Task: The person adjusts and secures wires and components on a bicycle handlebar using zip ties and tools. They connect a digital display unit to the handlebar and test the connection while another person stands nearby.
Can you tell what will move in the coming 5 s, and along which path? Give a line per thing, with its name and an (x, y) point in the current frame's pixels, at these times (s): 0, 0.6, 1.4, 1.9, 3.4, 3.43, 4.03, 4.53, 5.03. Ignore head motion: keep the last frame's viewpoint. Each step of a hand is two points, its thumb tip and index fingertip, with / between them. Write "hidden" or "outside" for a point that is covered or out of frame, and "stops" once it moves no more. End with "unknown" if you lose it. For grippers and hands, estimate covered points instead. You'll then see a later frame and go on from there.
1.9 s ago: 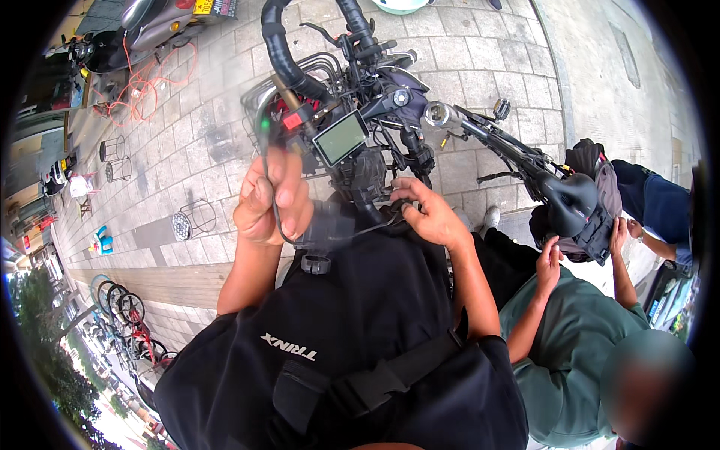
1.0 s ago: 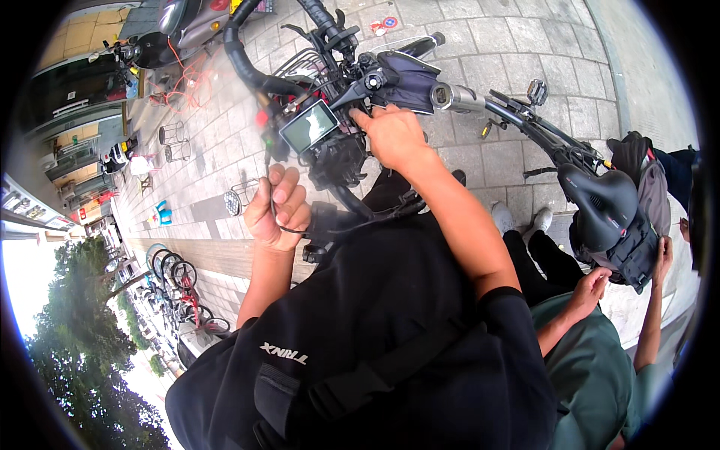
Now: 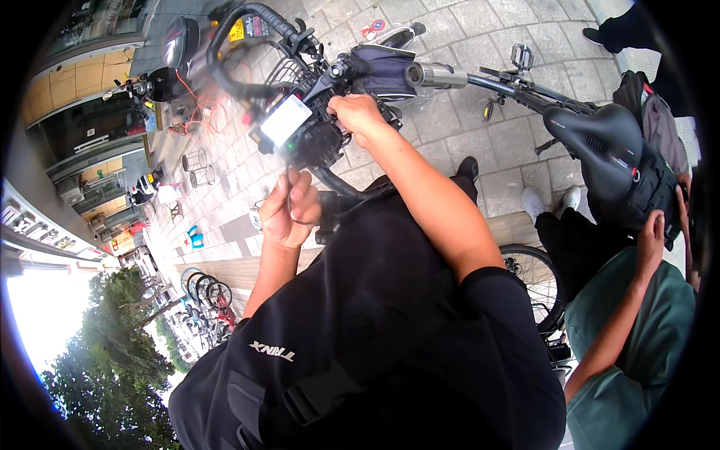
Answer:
black display unit with clamps and green-tipped cable: (330, 209) (310, 219) (297, 182) (299, 182) (299, 183) (300, 182) (299, 203) (310, 240) (265, 232)
left hand: (281, 177)/(292, 186) (263, 200)/(272, 204) (254, 177)/(260, 178) (252, 170)/(259, 171) (268, 178)/(276, 177) (269, 178)/(276, 177) (274, 179)/(281, 181) (283, 228)/(289, 229) (246, 216)/(249, 216)
right hand: (327, 102)/(330, 111) (330, 101)/(327, 104) (349, 105)/(347, 114) (354, 62)/(366, 65) (351, 58)/(351, 60) (350, 58)/(352, 60) (354, 53)/(362, 49) (365, 28)/(378, 25) (281, 235)/(273, 209)

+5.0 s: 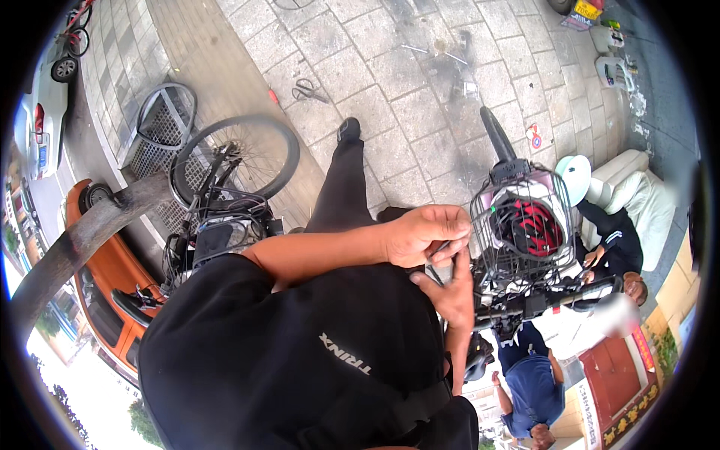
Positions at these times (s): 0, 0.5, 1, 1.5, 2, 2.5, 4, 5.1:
black display unit with clamps and green-tipped cable: (436, 271) (370, 204) (395, 210) (375, 194) (380, 215) (470, 380) (565, 318) (569, 300)
metal scissors with loop handles: (308, 91) (308, 91) (306, 96) (363, 110) (434, 177) (498, 336) (540, 324) (545, 320)
left hand: (461, 222)/(460, 232) (404, 124)/(408, 132) (324, 96)/(324, 106) (355, 129)/(360, 135) (412, 190)/(406, 199) (489, 368)/(467, 358) (573, 317)/(547, 312) (575, 300)/(550, 295)
right hand: (426, 278)/(455, 242) (383, 205)/(381, 196) (410, 205)/(407, 202) (388, 197)/(389, 191) (395, 254)/(417, 233) (514, 353)/(529, 346) (540, 314)/(513, 322) (541, 308)/(526, 322)

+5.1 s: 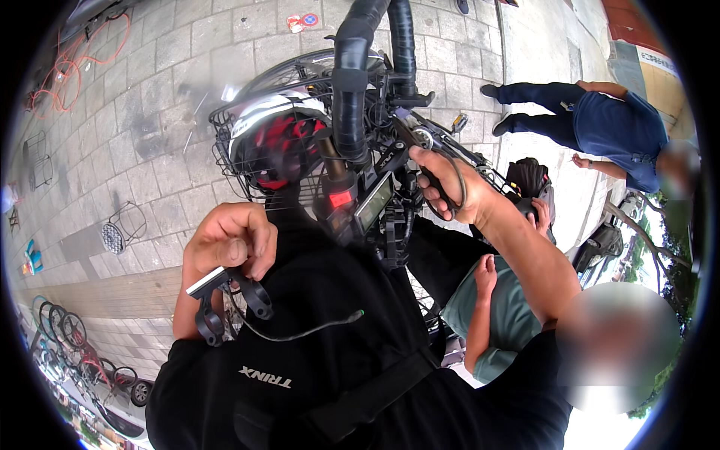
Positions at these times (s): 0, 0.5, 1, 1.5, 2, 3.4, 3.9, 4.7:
black display unit with clamps and green-tipped cable: (210, 286) (209, 275) (185, 241) (222, 237) (226, 274) (243, 237) (236, 180) (246, 164)
metal scissors with loop handles: (425, 164) (469, 201) hidden hidden hidden hidden hidden hidden
left hand: (235, 248)/(258, 251) (221, 223)/(243, 234) (216, 185)/(228, 211) (269, 193)/(268, 214) (245, 215)/(254, 228) (290, 197)/(289, 200) (296, 147)/(299, 149) (317, 141)/(304, 141)
right hand: (416, 150)/(428, 182) (453, 207)/(457, 225) (376, 269)/(383, 277) (438, 217)/(437, 214) (384, 102)/(379, 108) (403, 118)/(401, 116) (410, 122)/(402, 116) (373, 125)/(369, 119)

